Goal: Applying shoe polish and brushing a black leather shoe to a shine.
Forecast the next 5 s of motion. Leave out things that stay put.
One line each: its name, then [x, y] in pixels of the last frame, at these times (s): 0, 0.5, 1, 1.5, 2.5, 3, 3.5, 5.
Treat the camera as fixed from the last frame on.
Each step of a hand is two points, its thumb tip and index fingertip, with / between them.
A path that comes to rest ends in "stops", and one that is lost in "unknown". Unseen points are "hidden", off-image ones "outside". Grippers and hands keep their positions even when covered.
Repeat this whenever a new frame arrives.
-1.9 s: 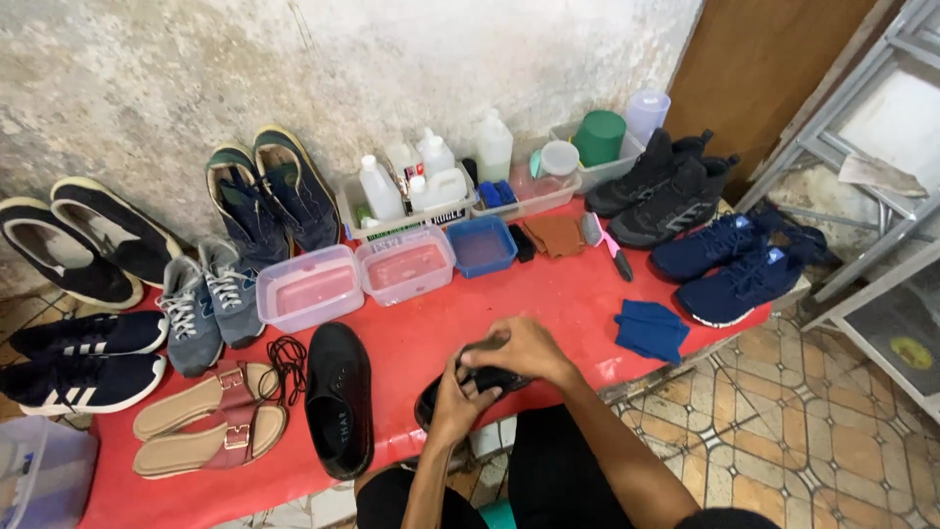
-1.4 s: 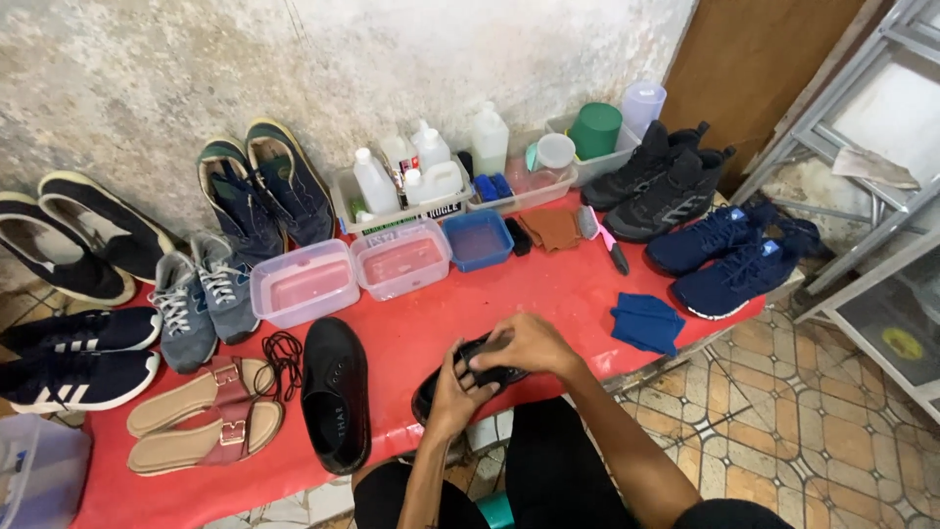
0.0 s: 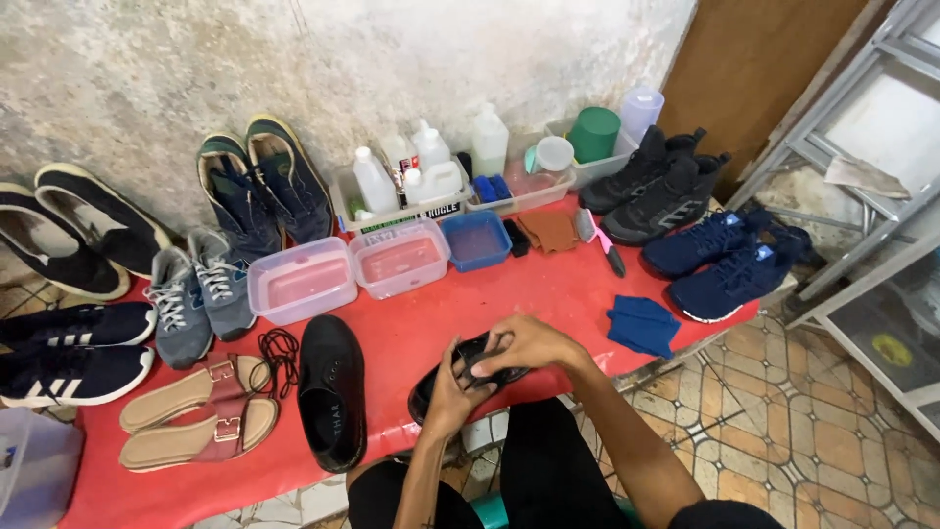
wooden shoe brush: [496, 347] [480, 341] [480, 337] [480, 337] [485, 343] [492, 346] [499, 342] [486, 335]
left hand: [493, 386]/[461, 337] [493, 385]/[459, 337] [492, 384]/[460, 337] [492, 384]/[460, 337] [492, 385]/[460, 339] [492, 388]/[457, 337] [489, 379]/[459, 337] [448, 358]/[455, 337]
right hand: [477, 373]/[491, 363] [466, 355]/[485, 349] [465, 350]/[482, 347] [465, 349]/[482, 344] [466, 363]/[483, 354] [475, 372]/[498, 356] [481, 363]/[502, 340] [463, 355]/[486, 337]

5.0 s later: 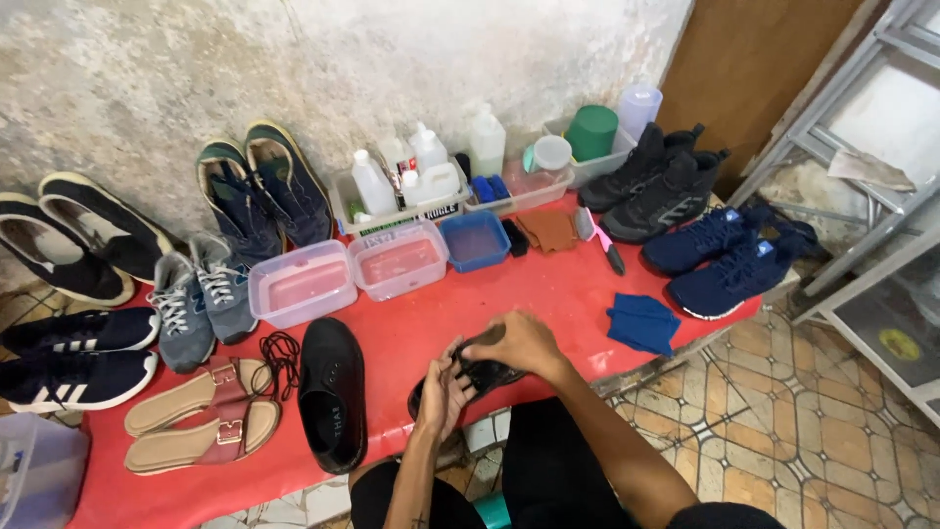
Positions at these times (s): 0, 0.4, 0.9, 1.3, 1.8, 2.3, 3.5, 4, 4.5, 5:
wooden shoe brush: [486, 336] [490, 348] [491, 355] [499, 343] [520, 312] [564, 320] [524, 272] stops
orange-brown cloth: [548, 229] [548, 229] [548, 229] [548, 229] [548, 229] [548, 229] [548, 229] [543, 218] [579, 247] [581, 306]
left hand: [449, 360]/[456, 339] [450, 361]/[458, 341] [447, 361]/[463, 337] [448, 360]/[466, 336] [459, 362]/[455, 337] [451, 404]/[430, 373] unknown
right hand: [463, 357]/[486, 339] [465, 374]/[483, 350] [475, 386]/[483, 376] [485, 363]/[506, 333] [521, 311]/[524, 301] [561, 329]/[575, 308] [547, 235]/[551, 223] [542, 226]/[549, 227] [608, 230]/[583, 226] [583, 302]/[576, 302]

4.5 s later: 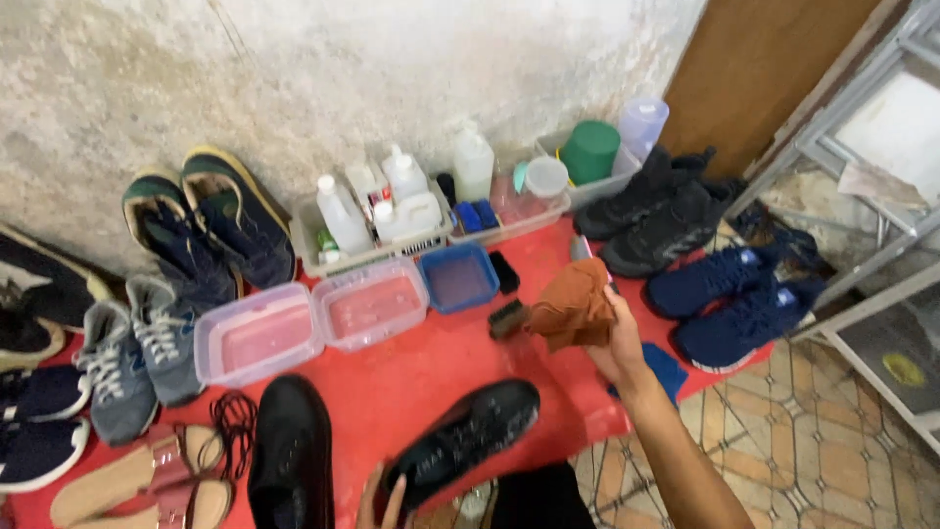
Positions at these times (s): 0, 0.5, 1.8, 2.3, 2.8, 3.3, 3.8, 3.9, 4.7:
black leather shoe: [461, 441] [459, 439] [458, 444] [458, 427] [451, 432] [450, 437] [451, 425] [445, 433] [425, 456]
orange-brown cloth: [573, 304] [575, 383] [484, 429] [484, 446] [495, 432] [490, 431] [481, 442] [490, 433] [483, 388]
left hand: [409, 501]/[403, 478] [413, 510]/[399, 470] [420, 381]/[456, 401] [410, 404]/[459, 420] [427, 405]/[437, 448] [433, 394]/[459, 402] [419, 399]/[447, 406] [417, 391]/[438, 405] [405, 505]/[395, 484]
right hand: [606, 287]/[577, 279] [578, 385]/[569, 377] [456, 477]/[473, 493] [437, 495]/[438, 478] [440, 464]/[468, 499] [439, 474]/[463, 469] [449, 498]/[453, 480] [459, 476]/[456, 444] [450, 423]/[455, 392]

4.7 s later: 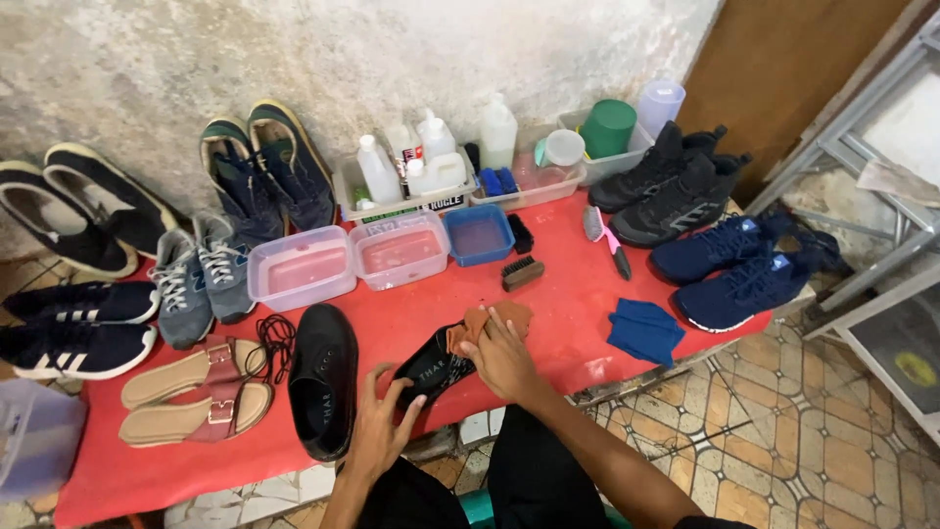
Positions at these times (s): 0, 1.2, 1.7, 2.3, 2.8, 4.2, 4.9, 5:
black leather shoe: [439, 363] [419, 333] [420, 336] [415, 335] [414, 333] [418, 328] stops
orange-brown cloth: [493, 322] [450, 319] [460, 311] [456, 305] [449, 320] [446, 311] [439, 330] [455, 308]
left hand: [420, 398]/[412, 384] [401, 379]/[390, 347] [405, 390]/[391, 339] [402, 388]/[388, 338] stops
right hand: [463, 344]/[469, 324] [422, 363]/[409, 330] [446, 340]/[437, 304] [451, 338]/[429, 306] [460, 351]/[426, 324] [463, 329]/[461, 288] [444, 340]/[435, 324] [456, 315]/[456, 298]

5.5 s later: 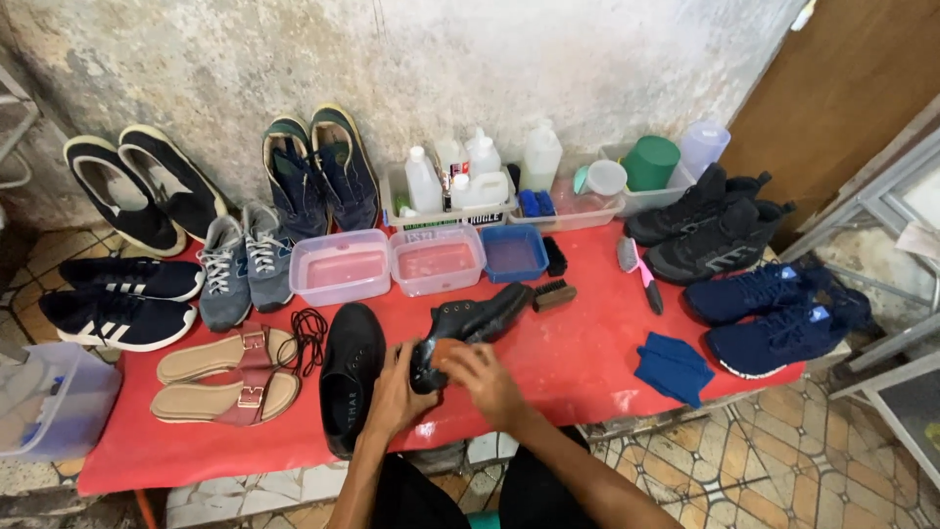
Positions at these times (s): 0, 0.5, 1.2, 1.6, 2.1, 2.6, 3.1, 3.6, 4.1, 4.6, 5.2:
black leather shoe: [467, 326] [459, 334] [464, 339] [476, 334] [465, 341] [469, 348] [460, 354] [487, 343] [491, 338] [490, 337] [481, 344]
orange-brown cloth: [452, 354] [471, 338] [482, 341] [463, 365] [486, 345] [496, 327] [476, 349] [466, 388] [475, 371] [484, 363] [483, 365]
left hand: [435, 393]/[423, 339] [448, 403]/[427, 348] [448, 403]/[430, 351] [451, 408]/[432, 354] [451, 409]/[435, 357] [450, 412]/[435, 357] [458, 405]/[423, 346] [481, 403]/[443, 344] [488, 398]/[445, 339] [479, 396]/[452, 340] [467, 411]/[444, 349]
right hand: [485, 376]/[440, 362] [473, 353]/[472, 329] [499, 356]/[479, 339] [469, 382]/[455, 371] [512, 356]/[481, 342] [502, 328]/[499, 308] [503, 370]/[473, 349] [478, 392]/[457, 399] [495, 386]/[466, 384] [515, 374]/[478, 375] [501, 378]/[476, 384]

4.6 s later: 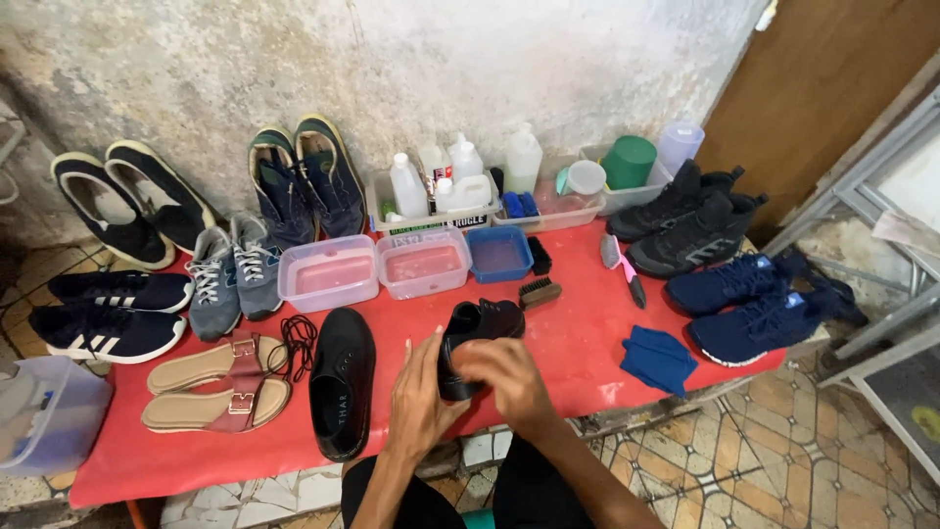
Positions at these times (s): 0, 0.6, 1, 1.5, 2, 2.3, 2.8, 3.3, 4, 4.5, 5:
black leather shoe: [476, 332] [468, 340] [455, 354] [454, 359] [456, 349] [446, 359] [450, 352] [450, 349] [460, 362] [461, 362] [454, 348]
orange-brown cloth: [470, 357] [469, 359] [473, 349] [480, 336] [441, 383] [457, 354] [433, 389] [446, 392] [536, 306] [505, 331] [456, 372]
left hand: [467, 391]/[438, 336] [456, 406]/[432, 346] [453, 408]/[424, 355] [439, 423]/[419, 368] [433, 439]/[410, 384] [434, 435]/[408, 380] [434, 437]/[402, 381] [429, 425]/[392, 378] [418, 434]/[413, 377] stops
right hand: [501, 366]/[464, 368] [487, 371]/[462, 378] [494, 366]/[467, 353] [494, 343]/[476, 333] [453, 387]/[425, 388] [471, 369]/[445, 356] [431, 404]/[419, 389] [397, 439]/[397, 423] [532, 314]/[540, 282] [522, 356]/[506, 322] [455, 404]/[434, 379]

